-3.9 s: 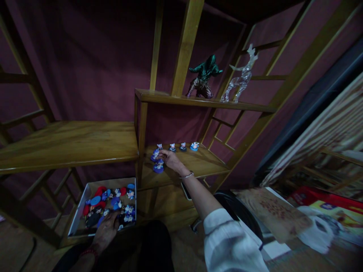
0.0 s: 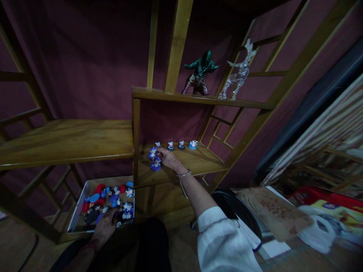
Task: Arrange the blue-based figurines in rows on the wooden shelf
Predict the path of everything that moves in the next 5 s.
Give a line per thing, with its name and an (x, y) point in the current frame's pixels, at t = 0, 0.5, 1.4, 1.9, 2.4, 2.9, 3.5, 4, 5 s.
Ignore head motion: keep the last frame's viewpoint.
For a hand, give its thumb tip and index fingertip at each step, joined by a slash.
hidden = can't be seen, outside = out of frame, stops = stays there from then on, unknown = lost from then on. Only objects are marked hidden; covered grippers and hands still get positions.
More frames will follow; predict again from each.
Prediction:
left hand: (113, 217)/(119, 210) (113, 217)/(120, 210) (114, 217)/(120, 210) (113, 217)/(120, 210) (113, 217)/(120, 211) (114, 215)/(119, 211) (110, 212)/(115, 209) (105, 205)/(111, 202) (109, 202)/(111, 196)
right hand: (157, 156)/(153, 153) (162, 150)/(160, 149) (160, 151)/(159, 148) (160, 151)/(160, 147) (167, 153)/(166, 148) (138, 205)/(133, 203) (119, 213)/(114, 212) (114, 199)/(111, 196) (115, 196)/(111, 192)

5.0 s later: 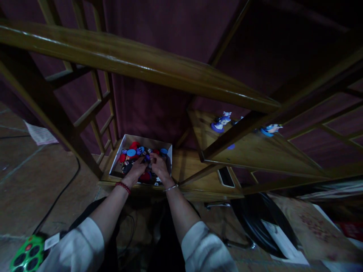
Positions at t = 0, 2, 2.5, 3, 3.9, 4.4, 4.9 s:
left hand: (149, 163)/(150, 158) (144, 164)/(146, 160) (144, 164)/(146, 161) (150, 166)/(152, 164) (143, 169)/(144, 162) (145, 165)/(148, 161) (149, 164)/(153, 161)
right hand: (152, 159)/(149, 154) (150, 169)/(149, 163) (151, 164)/(149, 161) (153, 163)/(151, 158) (156, 176)/(154, 167) (153, 175)/(151, 164) (156, 169)/(153, 163)

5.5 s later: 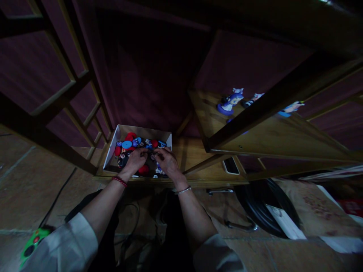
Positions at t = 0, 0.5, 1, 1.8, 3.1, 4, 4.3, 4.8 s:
dark-haired figurine: (153, 155) (151, 152) (149, 152) (156, 152) (159, 152) hidden hidden hidden
left hand: (146, 154)/(149, 151) (149, 155)/(152, 153) (147, 154)/(149, 149) (138, 160)/(143, 154) (143, 160)/(145, 154) stops

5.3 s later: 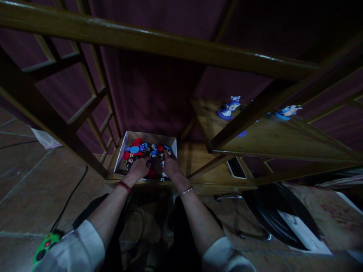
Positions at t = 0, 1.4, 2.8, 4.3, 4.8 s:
left hand: (149, 163)/(151, 159) (150, 163)/(152, 159) (156, 164)/(158, 160) (155, 168)/(162, 167) (161, 177)/(164, 181)
right hand: (165, 165)/(163, 151) (160, 163)/(159, 159) (163, 163)/(161, 158) (163, 160)/(162, 154) (161, 165)/(156, 159)

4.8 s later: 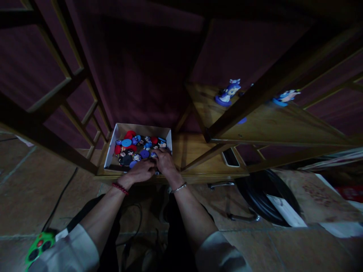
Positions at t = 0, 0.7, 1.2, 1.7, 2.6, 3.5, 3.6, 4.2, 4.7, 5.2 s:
purple and white figurine: (154, 155) (159, 162) (157, 159) (159, 156) (161, 155) (164, 155) (163, 155) (171, 154) (173, 157) (171, 153)
left hand: (155, 170)/(159, 174) (153, 163)/(155, 169) (153, 160)/(153, 166) (155, 155)/(155, 156) (155, 158)/(157, 157) (158, 160)/(160, 157) (158, 160)/(161, 157) (157, 164)/(162, 163) (158, 164)/(162, 161) unknown
right hand: (155, 157)/(150, 152) (162, 158)/(157, 150) (158, 159)/(154, 152) (158, 159)/(156, 149) (163, 156)/(160, 146) (166, 154)/(161, 145) (166, 154)/(162, 145) (170, 157)/(171, 148) (172, 159)/(172, 151) (171, 155)/(171, 147)

